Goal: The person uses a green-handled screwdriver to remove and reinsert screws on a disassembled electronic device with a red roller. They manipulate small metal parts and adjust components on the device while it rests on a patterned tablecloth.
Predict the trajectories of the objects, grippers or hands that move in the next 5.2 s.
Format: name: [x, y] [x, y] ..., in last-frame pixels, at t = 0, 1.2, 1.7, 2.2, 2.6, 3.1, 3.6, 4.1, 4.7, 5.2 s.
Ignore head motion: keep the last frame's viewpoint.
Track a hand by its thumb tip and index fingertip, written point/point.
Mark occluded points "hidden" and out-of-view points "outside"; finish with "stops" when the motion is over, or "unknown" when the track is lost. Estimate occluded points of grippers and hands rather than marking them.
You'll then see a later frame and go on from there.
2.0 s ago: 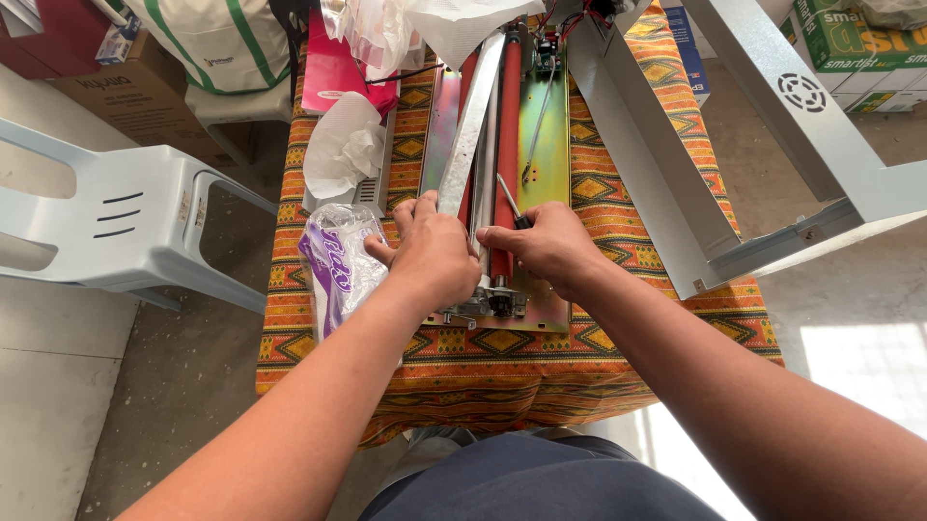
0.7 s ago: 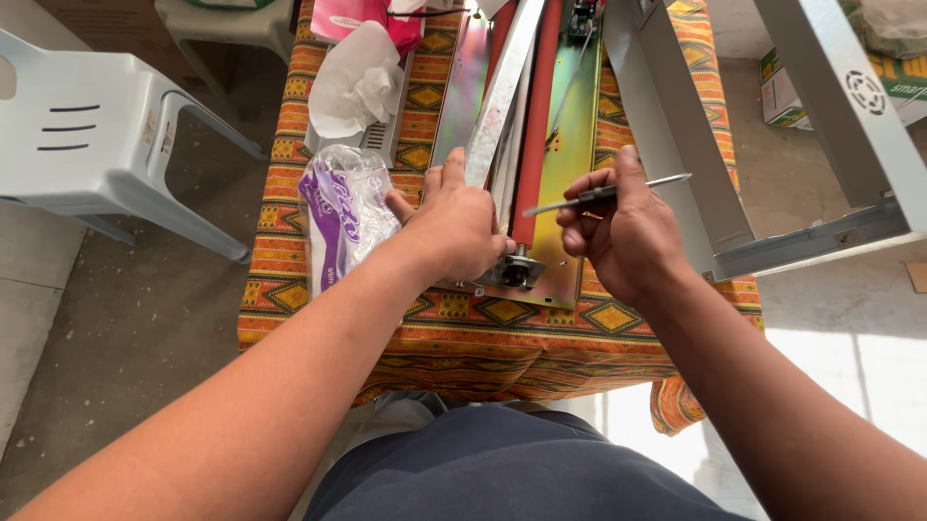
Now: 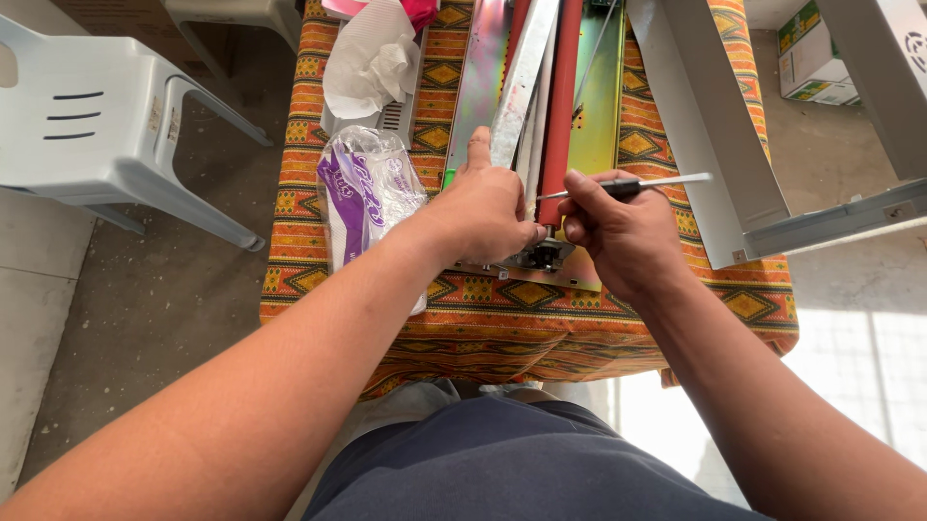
black-handled double-ended screwdriver: [618, 188] [618, 189] [613, 189] [611, 201] [608, 201] [612, 205] [610, 203] [613, 209] [622, 204] [588, 188]
right hand: [578, 175]/[578, 187] [565, 175]/[574, 200] [562, 173]/[570, 202] [560, 180]/[566, 199] [559, 181]/[567, 203] [563, 179]/[568, 198] [558, 184]/[565, 204] [563, 185]/[570, 205] [627, 141]/[606, 182] [550, 175]/[554, 198]

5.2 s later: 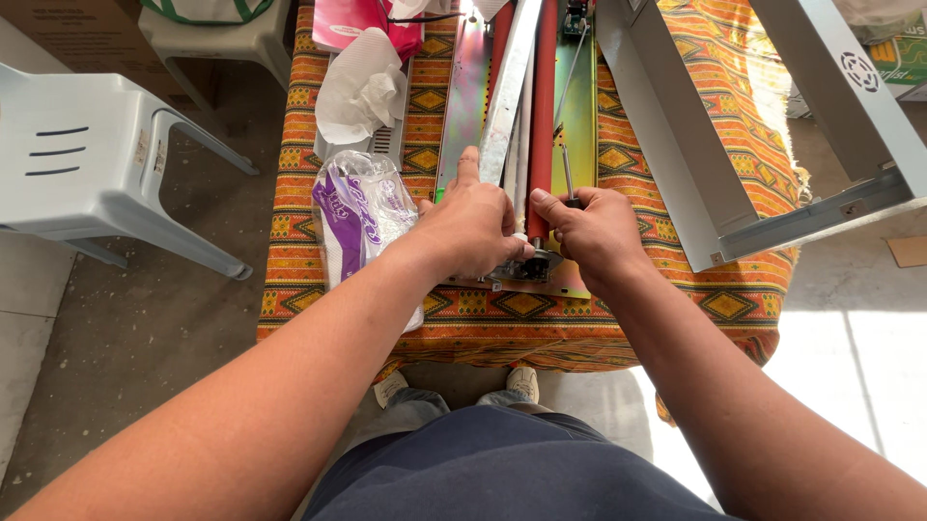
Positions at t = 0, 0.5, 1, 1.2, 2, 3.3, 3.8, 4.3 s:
black-handled double-ended screwdriver: [574, 204] [629, 186] [616, 191] [605, 181] [592, 188] [588, 188] [576, 177] [581, 175]
right hand: [537, 193]/[542, 215] [652, 143]/[614, 167] [619, 155]/[612, 176] [583, 187]/[590, 176] [558, 186]/[568, 198] [553, 186]/[565, 200] [542, 181]/[557, 195] [548, 182]/[553, 201]

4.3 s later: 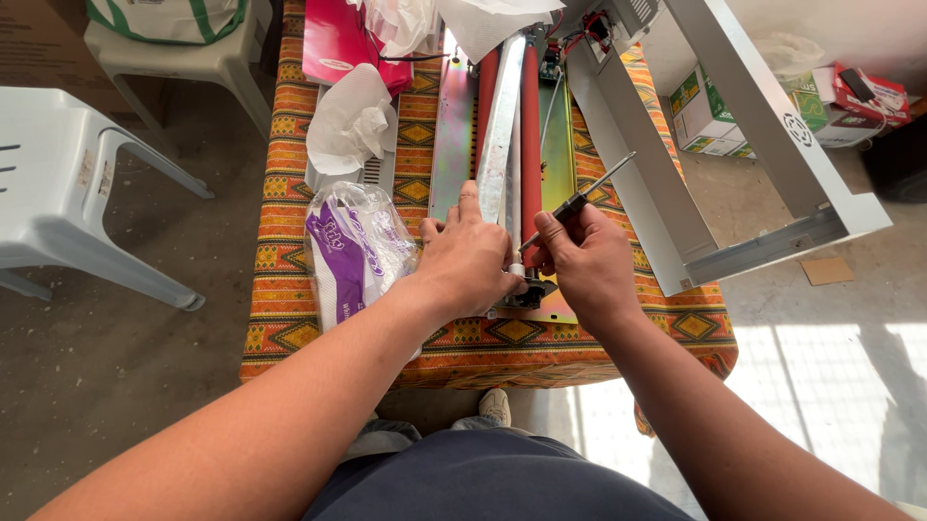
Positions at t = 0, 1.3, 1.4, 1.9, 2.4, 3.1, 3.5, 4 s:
black-handled double-ended screwdriver: [571, 208] [554, 213] [562, 209] [582, 208] [579, 249] [539, 231] [543, 231] [528, 226]
left hand: [519, 292]/[504, 267] [518, 291]/[504, 270] [518, 290]/[505, 269] [517, 290]/[505, 271] [523, 292]/[503, 268] [517, 268]/[500, 253] [522, 271]/[502, 261] [526, 267]/[508, 261]
right hand: [541, 214]/[544, 232] [527, 221]/[541, 238] [529, 223]/[542, 240] [550, 218]/[552, 232] [544, 260]/[541, 262] [521, 249]/[532, 244] [522, 247]/[526, 236] [521, 246]/[522, 234]

